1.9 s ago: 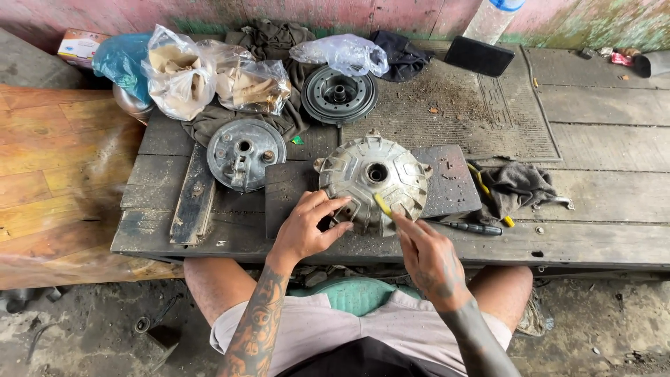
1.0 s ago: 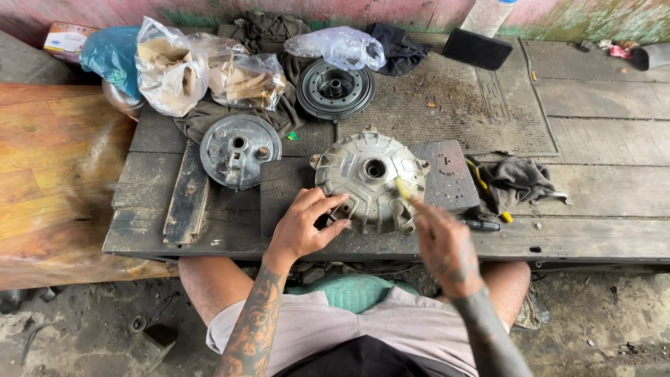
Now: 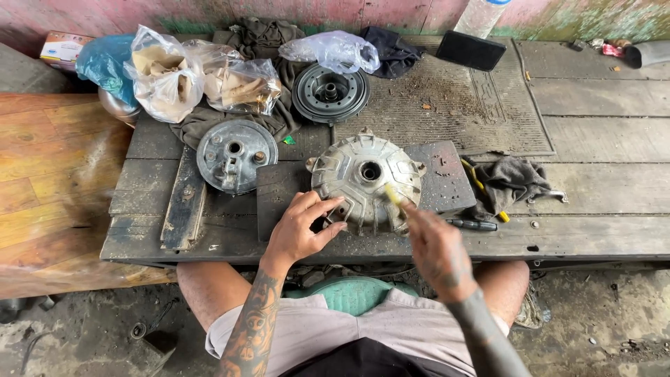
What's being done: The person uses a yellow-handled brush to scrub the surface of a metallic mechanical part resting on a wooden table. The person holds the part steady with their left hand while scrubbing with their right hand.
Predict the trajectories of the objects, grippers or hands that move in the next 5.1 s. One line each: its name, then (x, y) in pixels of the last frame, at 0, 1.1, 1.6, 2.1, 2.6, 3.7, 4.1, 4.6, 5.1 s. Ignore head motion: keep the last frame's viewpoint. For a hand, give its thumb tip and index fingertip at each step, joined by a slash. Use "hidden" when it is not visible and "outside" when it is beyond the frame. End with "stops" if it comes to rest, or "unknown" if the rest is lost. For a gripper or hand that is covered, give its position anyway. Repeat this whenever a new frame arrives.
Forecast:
yellow-handled brush: (398, 203) (404, 205) (402, 203) (403, 204) (406, 207) (423, 233) (402, 231) (401, 219) (394, 207)
right hand: (409, 227)/(400, 211) (418, 226)/(407, 207) (414, 224)/(405, 205) (413, 221)/(401, 204) (414, 224)/(402, 208) (432, 252)/(423, 232) (418, 254)/(408, 229) (420, 242)/(403, 220) (413, 229)/(397, 208)

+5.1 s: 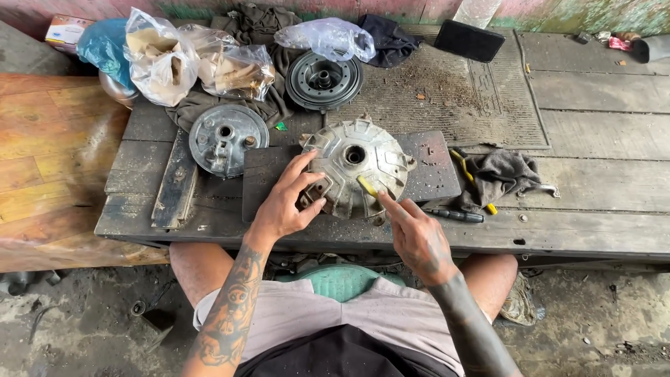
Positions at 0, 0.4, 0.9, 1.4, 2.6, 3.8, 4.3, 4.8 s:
yellow-handled brush: (375, 194) (380, 203) (375, 193) (384, 204) (390, 193) (383, 175) (372, 179) (376, 180)
right hand: (393, 216)/(377, 195) (397, 224)/(383, 203) (389, 214)/(377, 194) (398, 227)/(386, 205) (406, 215)/(392, 196) (405, 198)/(389, 182) (394, 194)/(377, 184) (397, 196)/(383, 187)

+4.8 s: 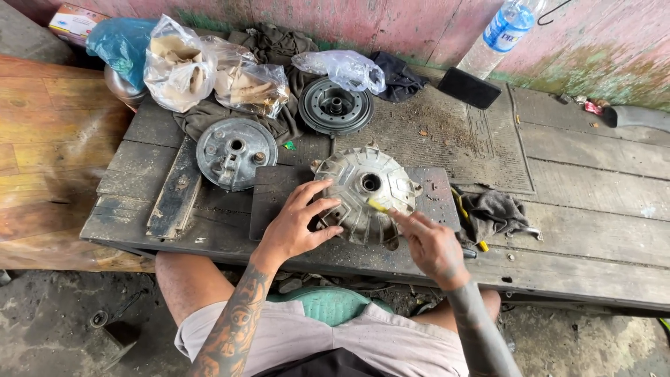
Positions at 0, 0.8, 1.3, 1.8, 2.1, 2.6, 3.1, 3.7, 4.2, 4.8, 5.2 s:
yellow-handled brush: (385, 209) (414, 220) (413, 227) (413, 236) (402, 218) (408, 232) (411, 217) (411, 217) (409, 236) (404, 232) (404, 232)
left hand: (341, 232)/(341, 203) (337, 227)/(339, 201) (335, 225)/(340, 200) (329, 216)/(341, 192) (328, 212)/(340, 190) (328, 211)/(338, 190) (331, 210)/(340, 189) (333, 212)/(340, 191) stops
right hand: (404, 228)/(391, 218) (422, 237)/(414, 222) (421, 244)/(414, 228) (426, 257)/(418, 239) (412, 235)/(404, 220) (411, 247)/(409, 231) (416, 234)/(413, 217) (418, 237)/(416, 222) (410, 250)/(408, 231) stops

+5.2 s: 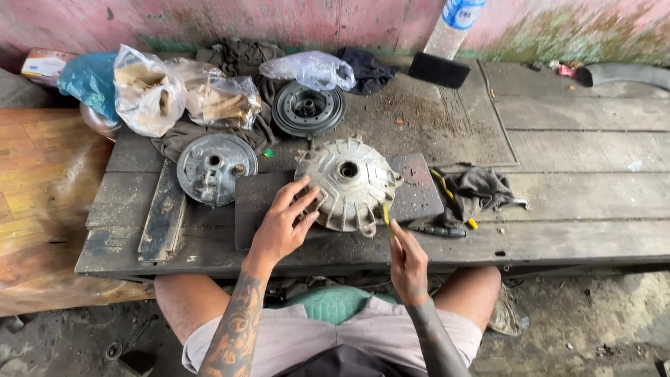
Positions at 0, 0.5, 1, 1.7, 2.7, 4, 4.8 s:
yellow-handled brush: (387, 221) (389, 230) (389, 237) (388, 217) (386, 212) (390, 198) (372, 192)
right hand: (392, 239)/(389, 220) (402, 248)/(394, 232) (406, 256)/(395, 242) (394, 233)/(390, 215) (390, 225)/(389, 213) (411, 217)/(394, 201) (392, 203)/(376, 193)

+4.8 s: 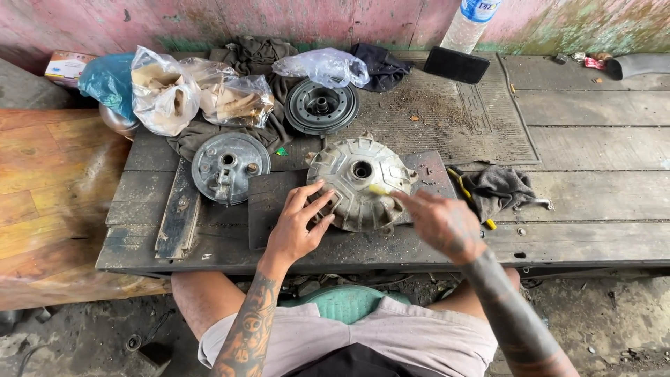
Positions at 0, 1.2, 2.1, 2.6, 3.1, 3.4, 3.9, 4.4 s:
yellow-handled brush: (386, 193) (376, 197) (428, 166) (433, 157) (412, 167) (421, 165) (402, 187) (438, 163)
left hand: (332, 216)/(334, 192) (341, 227)/(337, 199) stops
right hand: (408, 205)/(391, 194) (396, 208)/(381, 199) (408, 180)/(408, 175) (408, 163)/(417, 174) (385, 178)/(395, 191) (395, 176)/(401, 186) (369, 200)/(385, 212) (405, 167)/(415, 175)

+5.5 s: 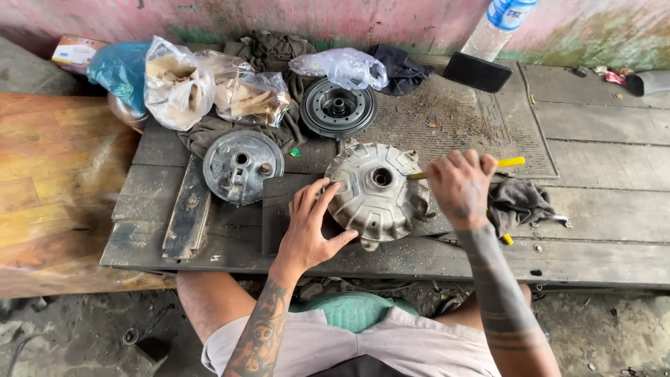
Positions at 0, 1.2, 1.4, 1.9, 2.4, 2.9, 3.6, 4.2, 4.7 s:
yellow-handled brush: (464, 169) (454, 178) (438, 188) (413, 202) (452, 191) (465, 184) (428, 192) (433, 186) (427, 192)
ribbed silver metal hub cover: (377, 192) (375, 189) (372, 188) (372, 189) (375, 186) (377, 187) (378, 180) stops
left hand: (358, 235)/(338, 188) (354, 237)/(345, 197) (352, 230)/(347, 198) (328, 206)/(329, 187) (369, 248)/(336, 183) (370, 251)/(337, 182) (351, 218)/(340, 184) (329, 189)/(333, 165) (376, 232)/(359, 219)
right hand: (429, 167)/(439, 174) (417, 169)/(431, 179) (398, 191)/(413, 196) (375, 216)/(389, 217) (420, 195)/(422, 204) (434, 189)/(436, 198) (395, 207)/(400, 215) (404, 198)/(404, 206) (388, 202)/(401, 209)

